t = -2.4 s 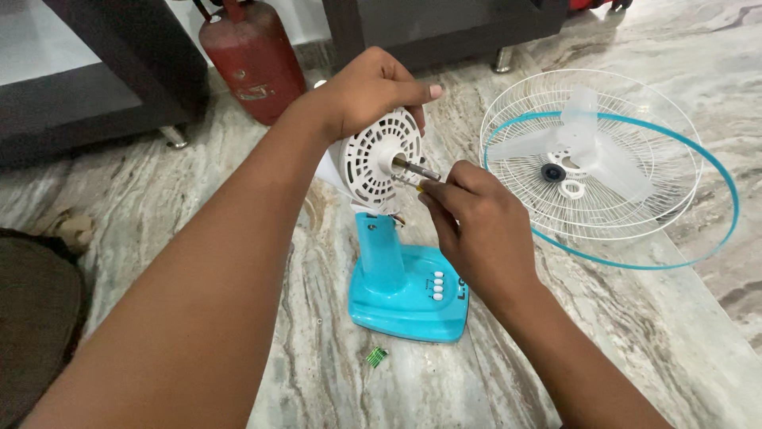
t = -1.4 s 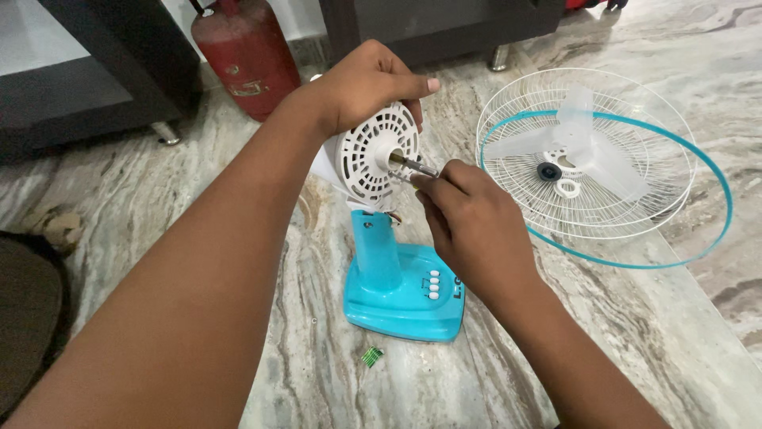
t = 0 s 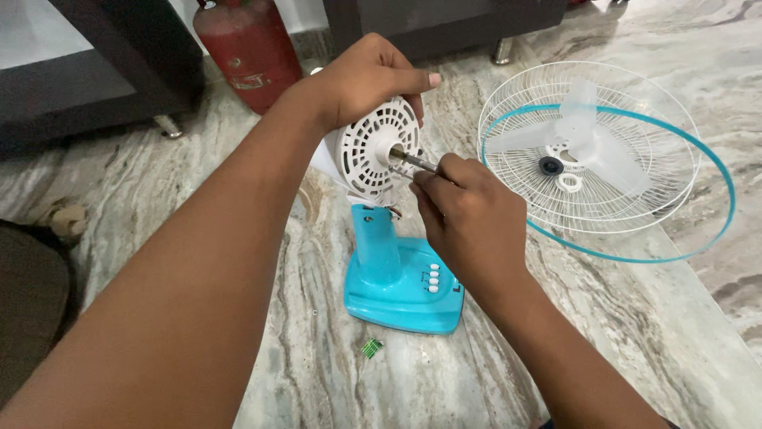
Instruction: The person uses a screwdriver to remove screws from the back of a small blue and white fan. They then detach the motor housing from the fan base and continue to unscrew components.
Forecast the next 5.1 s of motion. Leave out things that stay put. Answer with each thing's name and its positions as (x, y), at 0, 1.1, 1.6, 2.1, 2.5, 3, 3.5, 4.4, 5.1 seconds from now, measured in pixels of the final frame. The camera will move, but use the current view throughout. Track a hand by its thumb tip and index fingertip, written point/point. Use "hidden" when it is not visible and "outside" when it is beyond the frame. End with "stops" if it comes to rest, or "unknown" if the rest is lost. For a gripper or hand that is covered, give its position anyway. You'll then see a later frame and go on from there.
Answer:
right hand: (415, 187)/(422, 182) (420, 190)/(421, 182) (419, 188)/(424, 187) (425, 195)/(416, 179) (427, 196)/(422, 180) (430, 191)/(429, 188) (428, 197)/(432, 177) (426, 193)/(433, 182) (424, 190)/(428, 190)

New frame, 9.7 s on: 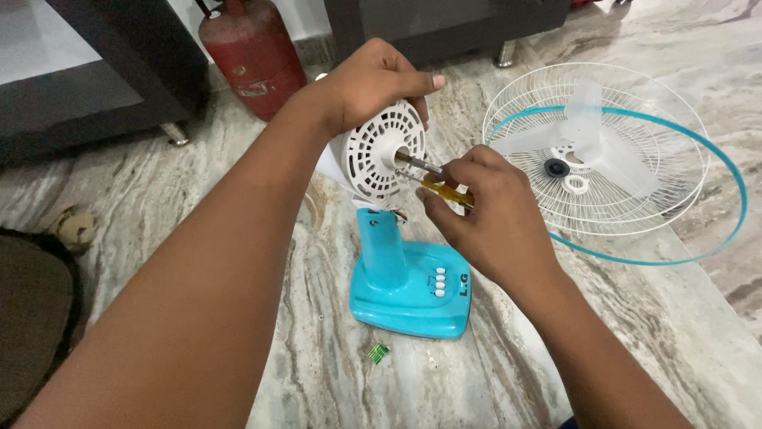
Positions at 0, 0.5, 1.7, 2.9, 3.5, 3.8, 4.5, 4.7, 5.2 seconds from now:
right hand: (427, 200)/(437, 183) (434, 198)/(432, 184) (437, 189)/(444, 198) (433, 187)/(439, 182) (437, 188)/(438, 184) (433, 193)/(438, 187) (435, 196)/(439, 191) (434, 199)/(440, 181) (433, 193)/(440, 192)

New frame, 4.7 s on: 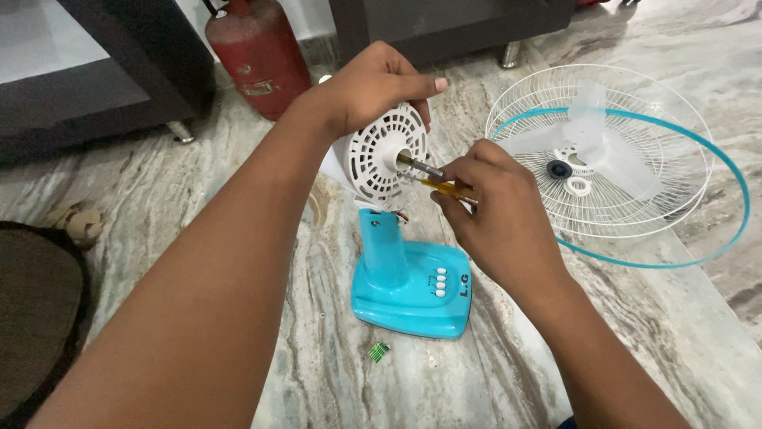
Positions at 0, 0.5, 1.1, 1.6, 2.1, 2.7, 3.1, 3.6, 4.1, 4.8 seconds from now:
right hand: (436, 198)/(442, 180) (435, 192)/(442, 191) (432, 202)/(445, 199) (438, 193)/(438, 179) (440, 187)/(440, 180) (443, 192)/(444, 191) (436, 195)/(444, 181) (435, 194)/(441, 182) (437, 191)/(444, 192) (435, 186)/(444, 190)

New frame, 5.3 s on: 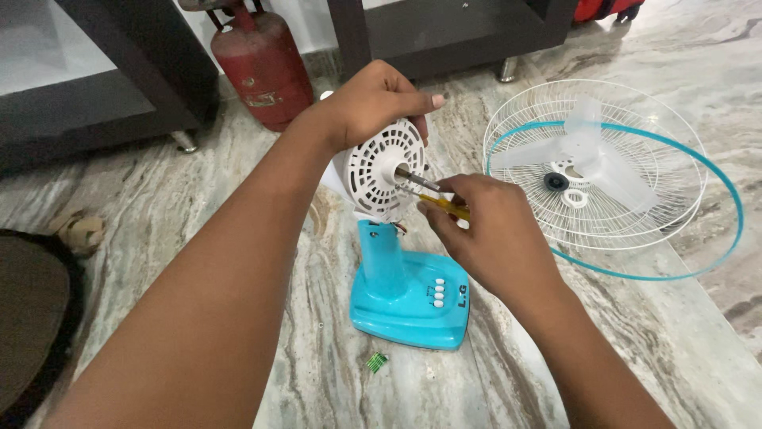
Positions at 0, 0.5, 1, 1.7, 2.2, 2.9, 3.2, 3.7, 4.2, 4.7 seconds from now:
right hand: (426, 210)/(438, 192) (432, 214)/(444, 203) (434, 210)/(438, 197) (432, 215)/(441, 199) (433, 210)/(441, 201) (433, 214)/(442, 200) (434, 209)/(441, 215) (424, 214)/(446, 220) (426, 215)/(436, 197) (428, 219)/(435, 197)

